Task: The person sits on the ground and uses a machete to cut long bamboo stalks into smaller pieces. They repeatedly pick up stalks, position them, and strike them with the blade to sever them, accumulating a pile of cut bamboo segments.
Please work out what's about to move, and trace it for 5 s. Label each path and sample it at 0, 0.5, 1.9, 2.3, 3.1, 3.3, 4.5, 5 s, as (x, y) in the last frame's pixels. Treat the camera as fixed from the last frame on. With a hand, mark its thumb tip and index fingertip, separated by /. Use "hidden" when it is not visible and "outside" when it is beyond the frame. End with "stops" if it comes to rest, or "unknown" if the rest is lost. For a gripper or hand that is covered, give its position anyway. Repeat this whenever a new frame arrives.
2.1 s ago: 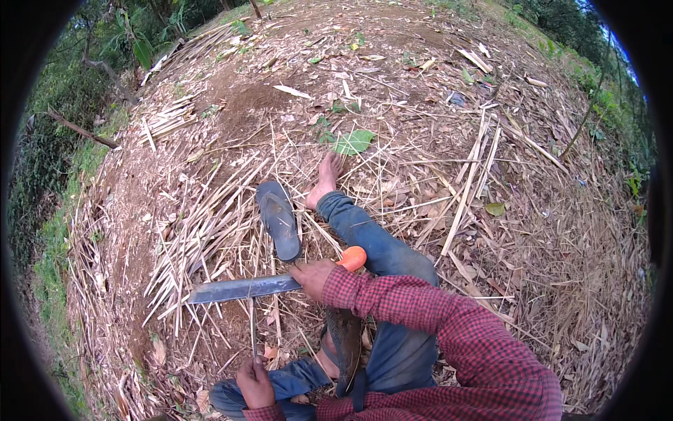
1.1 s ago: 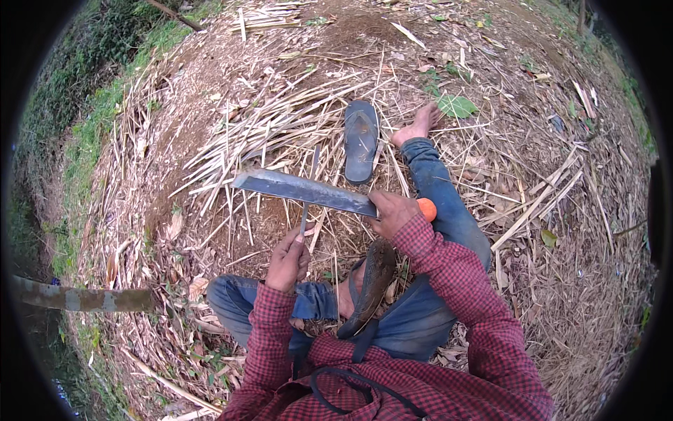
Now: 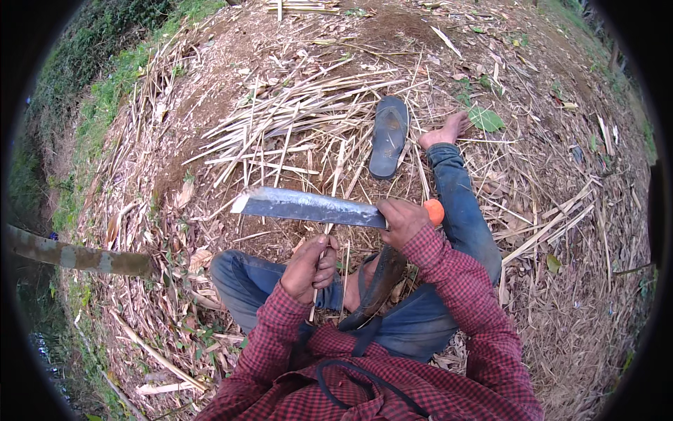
machete with orange handle: (336, 212) (339, 212) (337, 228) (356, 193) (367, 178) (347, 191) (498, 150) (472, 136)
thin bamboo strip: (325, 240) (331, 244) (330, 252) (323, 259) (315, 246) (316, 248) (276, 150) (276, 150)
thin bamboo strip with a dark side: (357, 175) (357, 175) (357, 175) (357, 175) (357, 175) (357, 175) (347, 196) (322, 206)
left hand: (324, 238)/(335, 247) (328, 247)/(335, 261) (328, 254)/(337, 266) (323, 268)/(334, 279) (307, 258)/(320, 267) (314, 252)/(322, 266) (331, 209)/(322, 207) (290, 230)/(290, 224)
right hand: (383, 226)/(384, 203) (387, 218)/(387, 197) (382, 229)/(379, 210) (389, 219)/(389, 202) (394, 214)/(399, 206) (390, 220)/(391, 202) (469, 169)/(468, 158) (449, 179)/(447, 167)

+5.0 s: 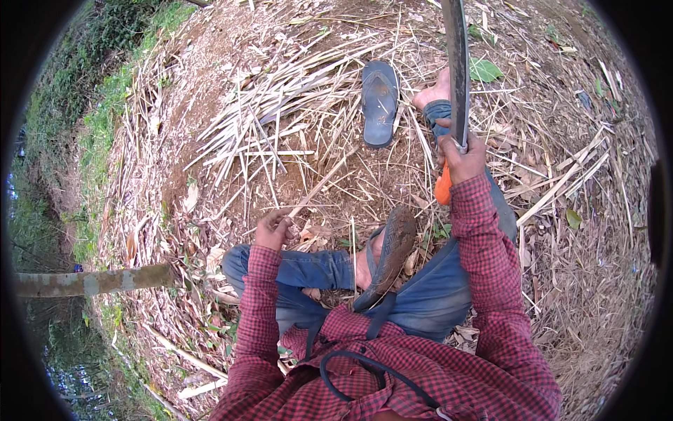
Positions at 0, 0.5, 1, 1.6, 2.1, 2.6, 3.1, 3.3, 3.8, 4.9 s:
machete with orange handle: (459, 89) (360, 157) (346, 159) (299, 194) (295, 198) (295, 195) (295, 192) (296, 194) (336, 190) (313, 197)
thin bamboo strip with a dark side: (317, 188) (267, 208) (293, 189) (294, 197) (294, 199) (295, 195) (295, 193) (296, 194) (290, 187) (280, 193)
left hand: (289, 218)/(289, 211) (263, 209)/(255, 202) (270, 203)/(263, 193) (288, 208)/(279, 201) (293, 206)/(284, 200) (294, 204)/(286, 197) (294, 202)/(286, 195) (294, 202)/(286, 195) (282, 199)/(276, 193) (257, 212)/(248, 209)
right hand: (440, 140)/(437, 127) (389, 195)/(380, 182) (376, 207)/(370, 196) (336, 226)/(335, 212) (335, 228)/(334, 212) (337, 228)/(336, 215) (338, 226)/(334, 212) (338, 226)/(336, 213) (356, 211)/(360, 202) (351, 215)/(348, 207)

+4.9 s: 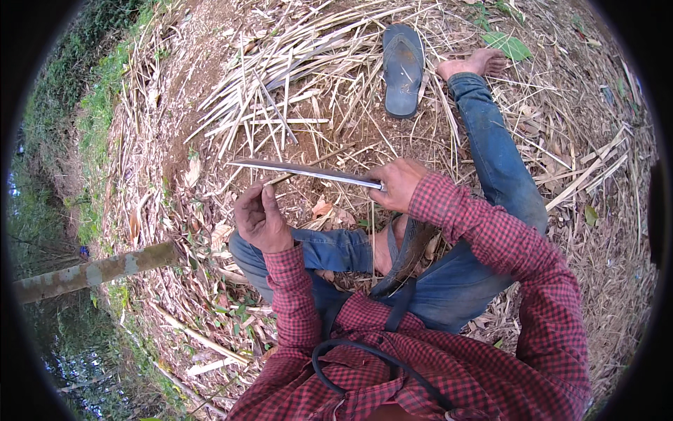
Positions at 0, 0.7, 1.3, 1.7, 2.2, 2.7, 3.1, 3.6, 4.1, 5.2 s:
machete with orange handle: (331, 176) (359, 167) (366, 162) (364, 171) (366, 170) (393, 162) (395, 164) (398, 152) (479, 84) (364, 141)
thin bamboo strip with a dark side: (294, 172) (289, 175) (298, 167) (296, 173) (295, 167) (294, 156) (296, 153) (310, 152) (326, 130) (342, 152)
left hand: (268, 195)/(258, 192) (260, 196)/(252, 195) (266, 179)/(263, 171) (269, 188)/(266, 179) (266, 182)/(262, 175) (243, 162)/(248, 156) (240, 155)/(241, 151) (260, 135)/(259, 128) (286, 100)/(277, 87) (357, 152)/(359, 150)
right hand: (375, 198)/(370, 188) (396, 189)/(395, 180) (402, 178)/(405, 170) (407, 183)/(408, 174) (411, 189)/(416, 180) (420, 181)/(426, 172) (422, 187)/(430, 176) (418, 173)/(424, 167) (463, 114)/(454, 117) (413, 168)/(411, 136)

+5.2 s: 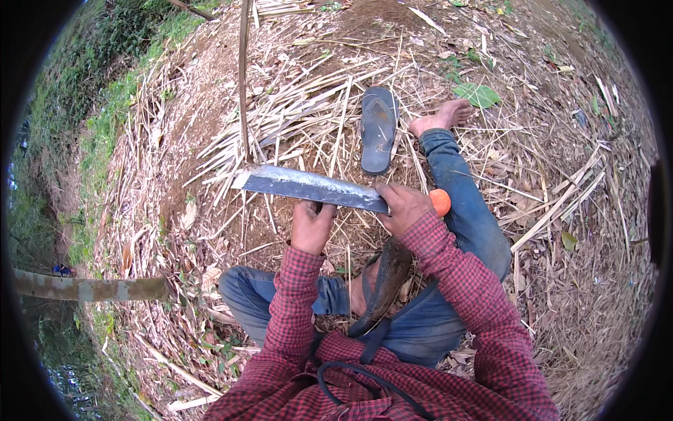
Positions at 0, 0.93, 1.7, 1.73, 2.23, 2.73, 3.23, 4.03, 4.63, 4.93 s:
machete with orange handle: (339, 193) (344, 176) (379, 104) (373, 106) (376, 136) (384, 138) (322, 213) (348, 164) (328, 197) (327, 198)
thin bamboo strip with a dark side: (320, 202) (301, 204) (248, 235) (242, 240) (288, 193) (334, 213) (321, 197) (322, 222) (303, 206) (309, 219)
left hand: (332, 202)/(334, 201) (292, 236)/(298, 219) (260, 277)/(268, 257) (255, 268)/(261, 251) (318, 195)/(322, 190) (295, 230)/(293, 231) (314, 228)/(323, 240) (314, 249)/(318, 266) (300, 234)/(312, 231) (311, 242)/(320, 230)
right hand: (382, 215)/(379, 187) (387, 201)/(388, 179) (391, 158)/(396, 145) (383, 159)/(387, 148) (371, 194)/(367, 185) (392, 188)/(390, 179) (373, 226)/(366, 202) (381, 197)/(381, 177) (369, 216)/(368, 195) (369, 212)/(366, 192)

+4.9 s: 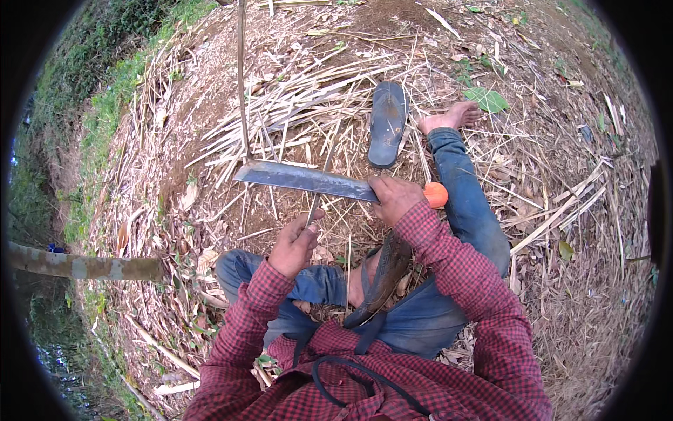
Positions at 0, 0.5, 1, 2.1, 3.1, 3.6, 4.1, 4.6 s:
machete with orange handle: (333, 185) (336, 183) (374, 144) (452, 184) (536, 233) (535, 251) (530, 261) (530, 260)
thin bamboo strip with a dark side: (314, 204) (316, 200) (318, 211) (253, 104) hidden hidden hidden hidden
dark flip-flop with muddy sole: (384, 277) (384, 277) (384, 277) (384, 277) (384, 277) (384, 277) (384, 277) (374, 222)
left hand: (315, 228)/(324, 217) (309, 241)/(319, 228) (300, 256)/(312, 246) (252, 128)/(240, 125) (339, 257)/(343, 243) (345, 282)/(337, 269) (358, 297)/(359, 275) (370, 262)/(358, 237)
right hand: (374, 203)/(372, 183) (374, 200)/(373, 181) (395, 173)/(400, 160) (474, 212)/(479, 205) (516, 243)/(528, 252) (517, 276)/(532, 271) (513, 282)/(529, 280) (513, 280)/(528, 278)

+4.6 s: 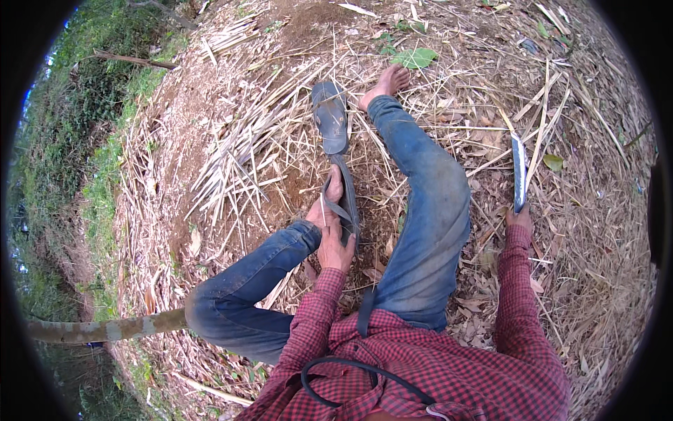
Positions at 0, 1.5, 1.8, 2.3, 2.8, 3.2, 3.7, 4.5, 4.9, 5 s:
machete with orange handle: (519, 185) (531, 245) (525, 256) (527, 284) (530, 288) (525, 290) (528, 288) (523, 280) (530, 287) (532, 284)
dark flip-flop with muddy sole: (344, 202) (361, 213) (368, 212) (359, 257) (360, 258) (358, 306) (361, 298) (365, 287) hidden hidden
left hand: (355, 239)/(336, 221) (355, 220)/(336, 196) (361, 221)/(354, 200) (339, 263)/(338, 248) (357, 265)/(363, 259) (366, 303)/(362, 293) (376, 296)/(375, 292) (368, 273)/(368, 271) (349, 156)/(325, 144) (354, 150)/(328, 137)
right hand: (511, 211)/(526, 204) (512, 273)/(528, 267) (509, 289)/(527, 286) (506, 313)/(525, 314) (509, 313)/(524, 319) (507, 310)/(523, 315) (507, 311)/(524, 317) (509, 311)/(525, 316) (514, 312)/(525, 319) (519, 308)/(527, 314)

